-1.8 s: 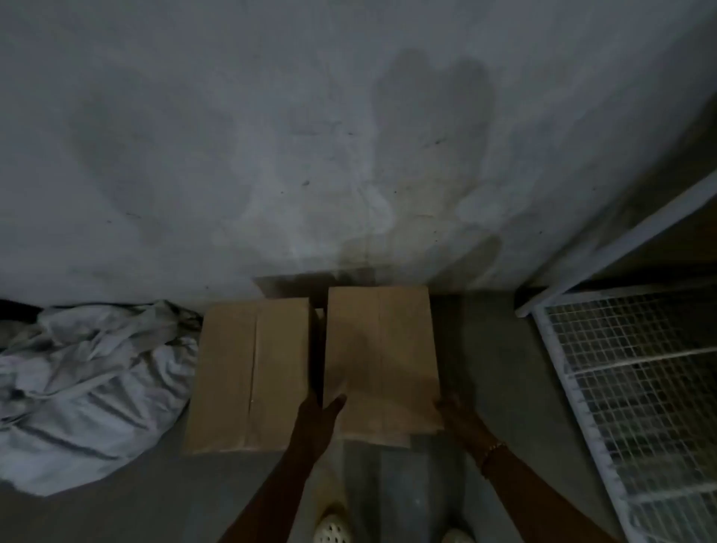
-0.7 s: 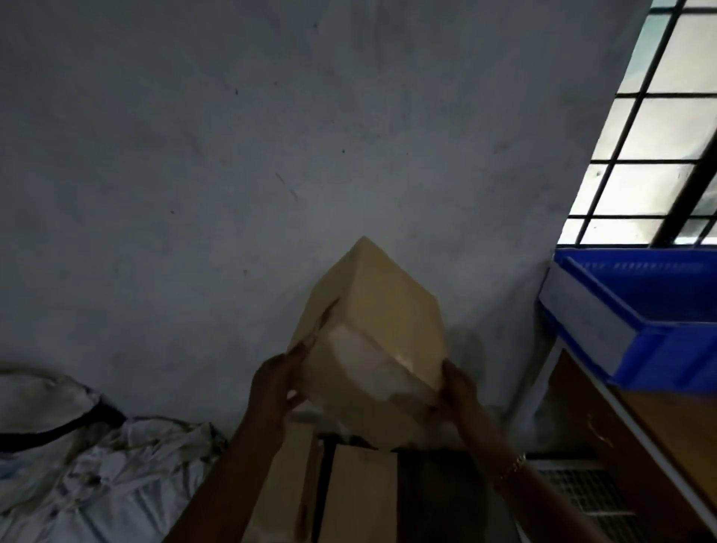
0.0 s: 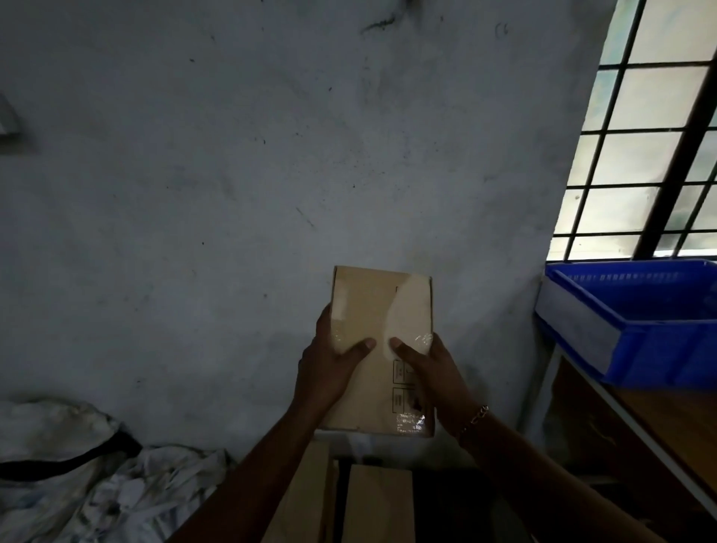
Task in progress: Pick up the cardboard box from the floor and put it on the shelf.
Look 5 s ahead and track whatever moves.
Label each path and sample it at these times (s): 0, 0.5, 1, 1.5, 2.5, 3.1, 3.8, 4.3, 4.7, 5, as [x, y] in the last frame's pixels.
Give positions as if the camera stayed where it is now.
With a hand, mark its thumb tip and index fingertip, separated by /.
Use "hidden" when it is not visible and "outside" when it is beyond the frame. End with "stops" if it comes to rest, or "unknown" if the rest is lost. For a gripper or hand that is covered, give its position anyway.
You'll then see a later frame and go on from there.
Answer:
taped cardboard box with shipping labels: [381, 350] [376, 347] [386, 336] [378, 372] [392, 389] [373, 398] [369, 367] [379, 403] [370, 406] [370, 399]
left hand: [375, 336]/[334, 300] [343, 326]/[338, 317] [380, 349]/[346, 326] [367, 322]/[332, 323] [361, 355]/[348, 353] [318, 320]/[343, 359] [361, 382]/[335, 371] [363, 344]/[333, 346] [315, 326]/[320, 357] [355, 363]/[326, 374]
right hand: [392, 339]/[403, 327] [424, 313]/[401, 322] [400, 348]/[411, 334] [393, 324]/[410, 320] [417, 338]/[404, 346] [430, 341]/[405, 368] [394, 369]/[403, 359] [383, 342]/[390, 350] [425, 328]/[392, 355] [379, 362]/[386, 374]

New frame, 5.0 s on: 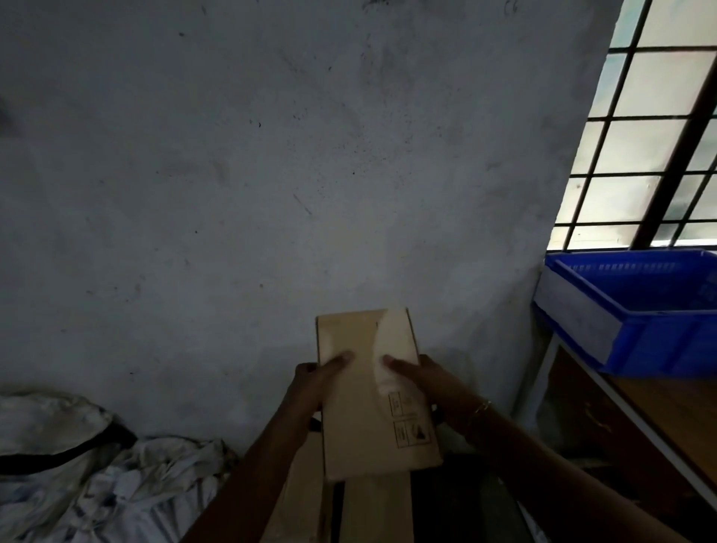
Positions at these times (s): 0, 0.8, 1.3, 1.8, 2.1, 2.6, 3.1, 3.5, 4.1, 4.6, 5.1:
taped cardboard box with shipping labels: [375, 394] [386, 377] [372, 367] [374, 381] [384, 391] [370, 392] [375, 391] [371, 379] [374, 391] [384, 424] [406, 418]
left hand: [361, 358]/[329, 368] [318, 390]/[311, 368] [355, 380]/[319, 357] [322, 334]/[299, 349] [348, 347]/[310, 341] [299, 324]/[310, 357] [349, 364]/[320, 339] [336, 379]/[304, 361] [329, 347]/[296, 345] [303, 330]/[318, 372] [383, 397]/[362, 383]
right hand: [385, 357]/[391, 368] [430, 364]/[422, 381] [400, 377]/[422, 352] [422, 336]/[431, 347] [413, 336]/[427, 331] [452, 321]/[422, 342] [415, 362]/[411, 353] [420, 364]/[412, 345] [411, 341]/[418, 340] [446, 336]/[432, 365] [440, 395]/[446, 384]

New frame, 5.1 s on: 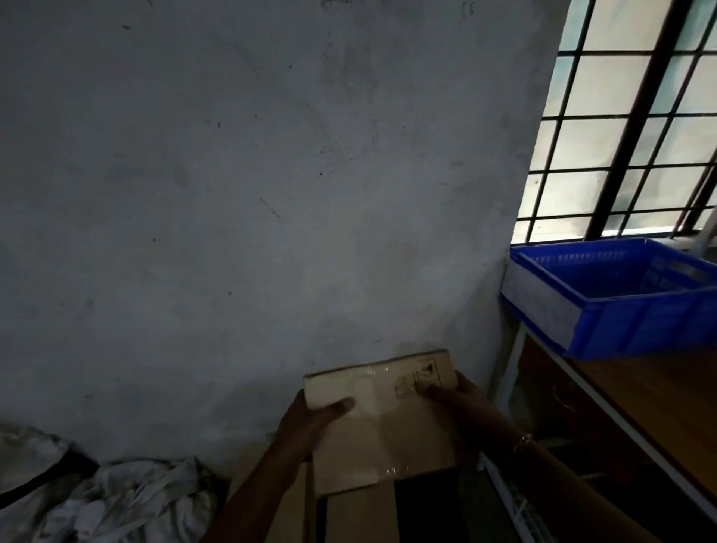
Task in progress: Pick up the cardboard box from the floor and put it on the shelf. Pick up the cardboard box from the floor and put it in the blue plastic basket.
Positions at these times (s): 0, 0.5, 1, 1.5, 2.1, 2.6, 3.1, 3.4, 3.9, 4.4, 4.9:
taped cardboard box with shipping labels: [387, 421] [428, 425] [532, 451] [641, 444] [698, 429] outside outside outside [658, 385] stops
left hand: [362, 403]/[340, 389] [366, 400]/[369, 396] [472, 399]/[486, 400] [590, 378]/[599, 382] [635, 346]/[634, 349] [644, 339]/[655, 343] [641, 328]/[644, 336] [640, 323]/[638, 333] [595, 345]/[592, 348] [424, 410]/[419, 403] [313, 503]/[309, 502]
right hand: [419, 395]/[424, 383] [502, 432]/[482, 434] [652, 495]/[634, 468] outside outside outside outside outside outside [528, 435]/[530, 442] [387, 482]/[402, 484]

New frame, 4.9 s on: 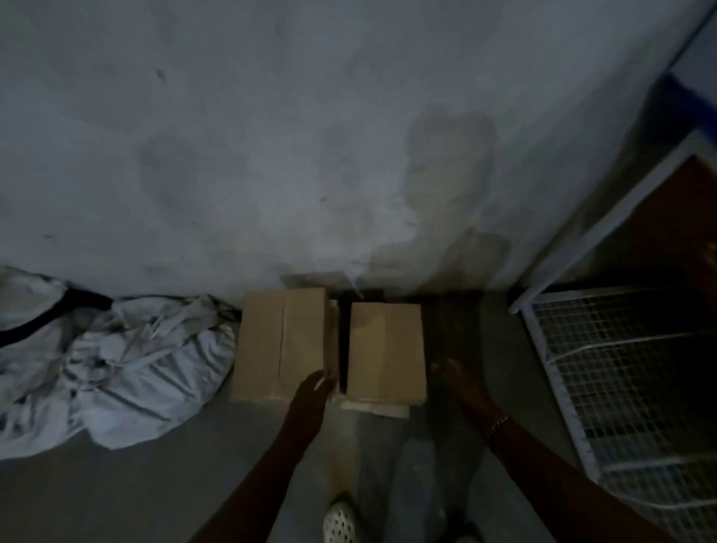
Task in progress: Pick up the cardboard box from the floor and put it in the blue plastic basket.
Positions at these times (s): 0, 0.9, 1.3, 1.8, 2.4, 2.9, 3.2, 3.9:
cardboard box with a torn hole: [387, 353] [387, 353] [387, 351] [399, 341] [471, 279] [502, 207] [500, 186] [476, 174]
left hand: [329, 379]/[325, 373] [369, 373]/[339, 362] [361, 369]/[345, 369] unknown
right hand: [427, 360]/[443, 357] [416, 375]/[417, 374] [425, 365]/[423, 362] unknown

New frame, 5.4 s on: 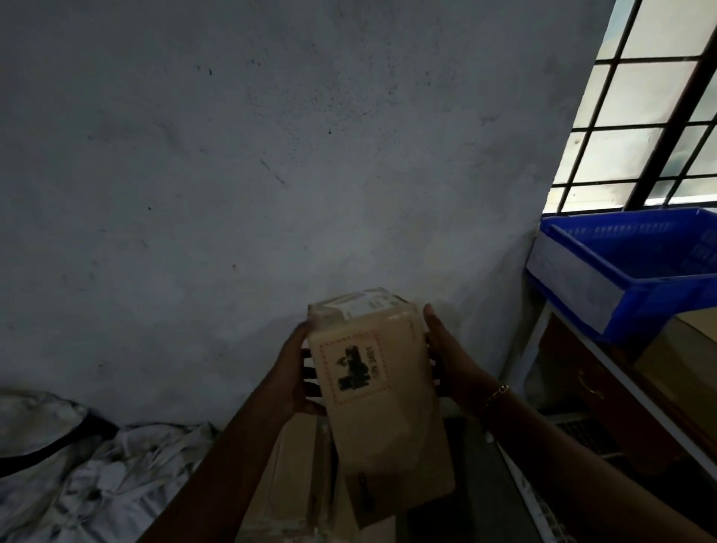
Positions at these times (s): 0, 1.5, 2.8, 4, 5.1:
cardboard box with a torn hole: [379, 403] [373, 382] [367, 337] [366, 354] [428, 316]
left hand: [316, 320]/[339, 361] [316, 321]/[332, 351] [356, 348]/[320, 331] [355, 356]/[327, 343] [356, 290]/[379, 306]
right hand: [427, 310]/[399, 339] [421, 318]/[397, 346] [380, 330]/[406, 307] [394, 327]/[425, 301] [506, 313]/[480, 321]

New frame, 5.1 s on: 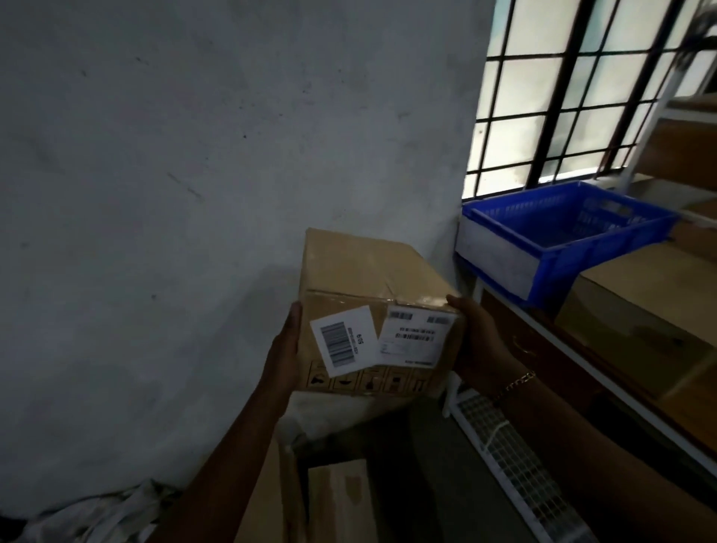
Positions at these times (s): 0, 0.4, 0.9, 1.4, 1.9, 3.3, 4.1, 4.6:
cardboard box with a torn hole: [379, 316] [446, 291] [530, 225] [575, 198] [581, 173] [581, 190] [589, 190] [591, 185]
left hand: [302, 304]/[328, 314] [361, 272]/[398, 278] [450, 197]/[473, 208] [511, 171]/[526, 186] [536, 156]/[533, 167] [574, 163]/[551, 167] [609, 187]/[602, 205] [584, 172]/[575, 186]
right hand: [450, 299]/[428, 311] [526, 287]/[505, 291] [611, 226]/[586, 230] [654, 184]/[631, 193] [657, 149]/[629, 160] [637, 158]/[636, 178] [642, 171]/[636, 187] [627, 174]/[631, 188]

